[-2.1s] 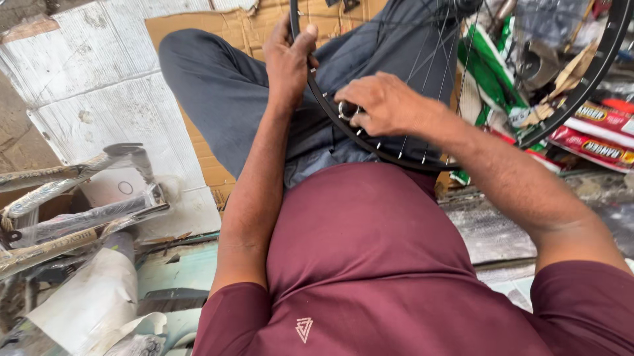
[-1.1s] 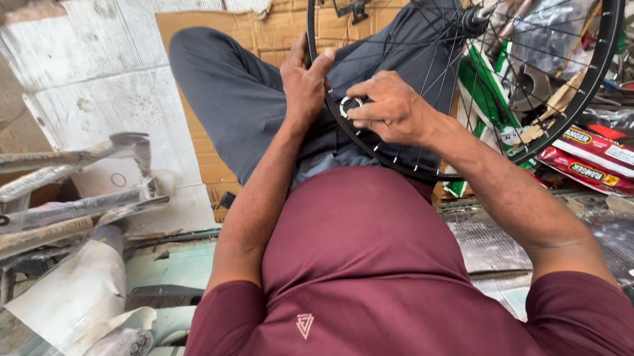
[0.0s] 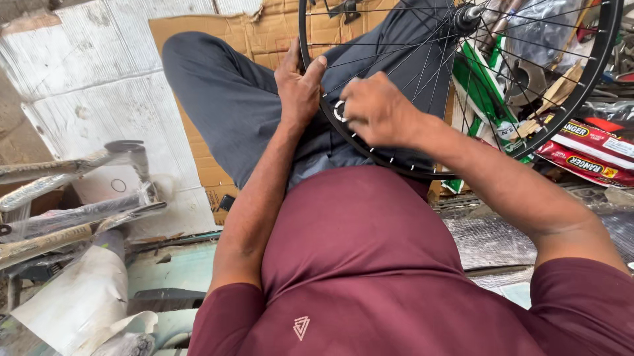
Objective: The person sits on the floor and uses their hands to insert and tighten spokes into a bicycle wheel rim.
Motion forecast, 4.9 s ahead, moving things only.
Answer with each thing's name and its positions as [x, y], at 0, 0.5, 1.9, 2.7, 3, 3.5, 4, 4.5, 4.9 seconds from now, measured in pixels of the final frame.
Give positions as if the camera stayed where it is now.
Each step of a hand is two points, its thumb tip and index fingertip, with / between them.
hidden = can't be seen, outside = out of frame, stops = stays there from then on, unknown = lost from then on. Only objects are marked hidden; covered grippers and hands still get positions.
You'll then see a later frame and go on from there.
left hand: [322, 60]/[312, 41] [324, 55]/[313, 32] [318, 43]/[315, 31] [320, 47]/[314, 29] [322, 41]/[314, 23] [319, 46]/[314, 27] [319, 44]/[312, 23] [321, 44]/[316, 28] [321, 48]/[316, 36]
right hand: [353, 128]/[355, 120] [356, 120]/[347, 104] [346, 122]/[342, 101] [351, 125]/[345, 108] [353, 111]/[349, 105] [345, 119]/[346, 111] [347, 114]/[346, 106] [344, 113]/[345, 106] [354, 126]/[347, 107]

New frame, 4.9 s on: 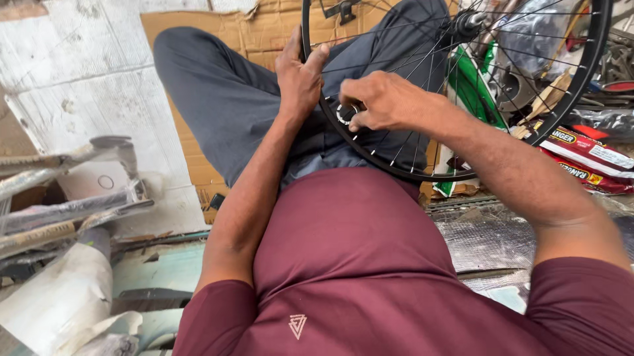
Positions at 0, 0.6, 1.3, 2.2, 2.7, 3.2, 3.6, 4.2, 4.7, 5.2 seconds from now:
black spoked bicycle wheel: [466, 26] [464, 25] [469, 28] [467, 28] [465, 31] [460, 39] stops
left hand: [323, 47]/[319, 35] [324, 49]/[318, 26] [328, 47]/[321, 24] [332, 46]/[326, 26] [324, 51]/[315, 28] [319, 48]/[316, 37] [320, 49]/[310, 22] [327, 45]/[317, 23] [325, 41]/[320, 28] [325, 43]/[316, 17]
right hand: [353, 127]/[348, 107] [345, 122]/[332, 110] [348, 126]/[338, 115] [353, 131]/[339, 101] [346, 115]/[353, 116] [356, 106]/[349, 101] [347, 124]/[339, 106] [359, 110]/[360, 109] [350, 115]/[342, 102] [362, 109]/[358, 104]

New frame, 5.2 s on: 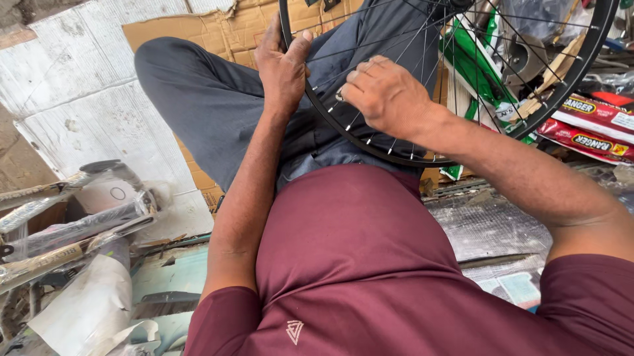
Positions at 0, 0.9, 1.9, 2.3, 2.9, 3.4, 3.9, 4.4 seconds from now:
black spoked bicycle wheel: [454, 5] outside outside outside outside outside outside outside
round metal spoke wrench: [341, 94] [346, 90] [340, 79] [338, 75] [335, 95] [336, 96] [332, 99] [329, 102]
left hand: [306, 30]/[294, 2] [308, 28]/[297, 3] [309, 32]/[295, 6] [307, 31]/[297, 14] [310, 31]/[292, 5] [311, 34]/[295, 8] [313, 37]/[300, 16] [306, 38]/[292, 13]
right hand: [353, 98]/[347, 93] [351, 91]/[349, 89] [342, 106]/[345, 104] [349, 74]/[340, 72] [345, 114]/[337, 102] [345, 103]/[345, 89] [333, 105]/[336, 104] [337, 90]/[337, 86]

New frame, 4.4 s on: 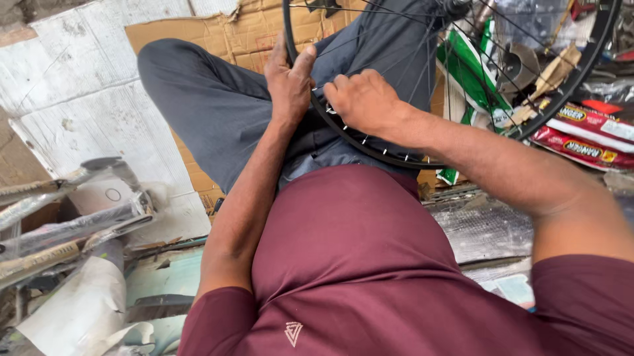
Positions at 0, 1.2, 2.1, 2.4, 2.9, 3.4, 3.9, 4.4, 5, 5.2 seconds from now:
black spoked bicycle wheel: [454, 7] [466, 5] [464, 7] [466, 1] [460, 9] [452, 3] [456, 9] outside [452, 4] [454, 3]
round metal spoke wrench: [332, 108] [339, 83] [339, 103] [341, 100] [340, 104] [336, 102] [336, 109] [338, 100] [335, 105] [335, 104]
right hand: [340, 97]/[340, 93] [340, 84]/[336, 76] [345, 111]/[338, 96] [351, 119]/[347, 107] [347, 118]/[341, 101] [342, 112]/[341, 105] [342, 114]/[328, 105] [344, 114]/[342, 106] [341, 116]/[333, 102] [340, 121]/[334, 102]

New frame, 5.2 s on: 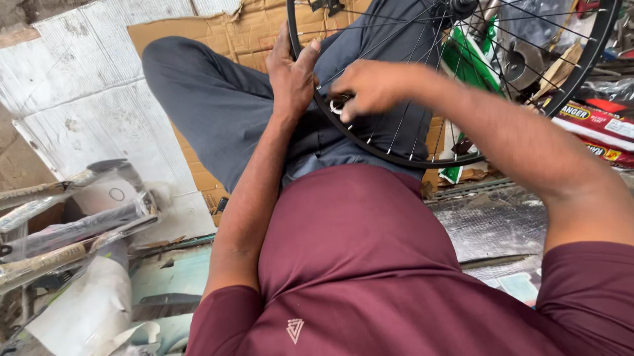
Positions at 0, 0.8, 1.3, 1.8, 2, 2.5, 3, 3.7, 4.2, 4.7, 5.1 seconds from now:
black spoked bicycle wheel: [460, 7] [463, 20] [459, 29] [458, 22] [459, 21] [459, 24] [459, 21] [462, 17] stops
round metal spoke wrench: [339, 105] [349, 96] [347, 98] [345, 100] [345, 103] [350, 105] [358, 94] [351, 100] [347, 104] stops
left hand: [316, 44]/[304, 19] [317, 48]/[314, 47] [320, 43]/[311, 25] [327, 36]/[312, 12] [323, 40]/[309, 13] [327, 36]/[310, 9] [324, 40]/[313, 15] [321, 40]/[311, 22] [322, 44]/[307, 21] [321, 45]/[309, 25] [321, 42]/[311, 26]
right hand: [344, 122]/[338, 103] [349, 99]/[347, 93] [347, 106]/[352, 105] [355, 110]/[341, 92] [352, 116]/[347, 101] [358, 101]/[355, 93] [360, 105]/[356, 89] [340, 103]/[352, 106] [352, 114]/[341, 96] [356, 102]/[356, 94] [351, 118]/[341, 95]

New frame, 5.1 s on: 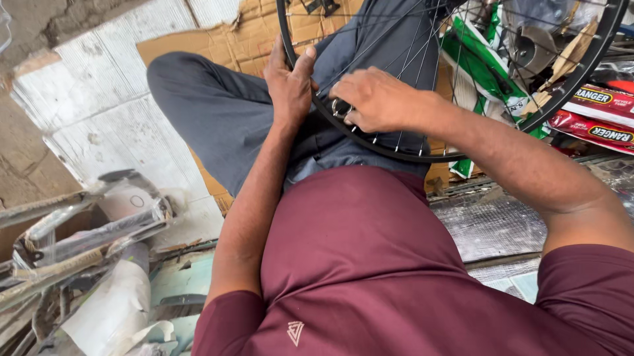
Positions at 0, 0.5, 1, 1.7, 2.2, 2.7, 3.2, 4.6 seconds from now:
round metal spoke wrench: [341, 108] [353, 116] [347, 103] [340, 109] [344, 107] [338, 110] hidden [352, 96]
left hand: [311, 48]/[300, 32] [306, 21]/[294, 3] [312, 37]/[300, 20] [312, 36]/[300, 19] [313, 41]/[296, 16] [277, 30]/[300, 34] [310, 40]/[294, 16] [310, 43]/[298, 22]
right hand: [346, 120]/[334, 98] [357, 117]/[359, 108] [351, 100]/[346, 95] [351, 97]/[349, 94] [349, 107]/[347, 102] [342, 95]/[342, 92] [341, 114]/[341, 105] [358, 105]/[357, 95]

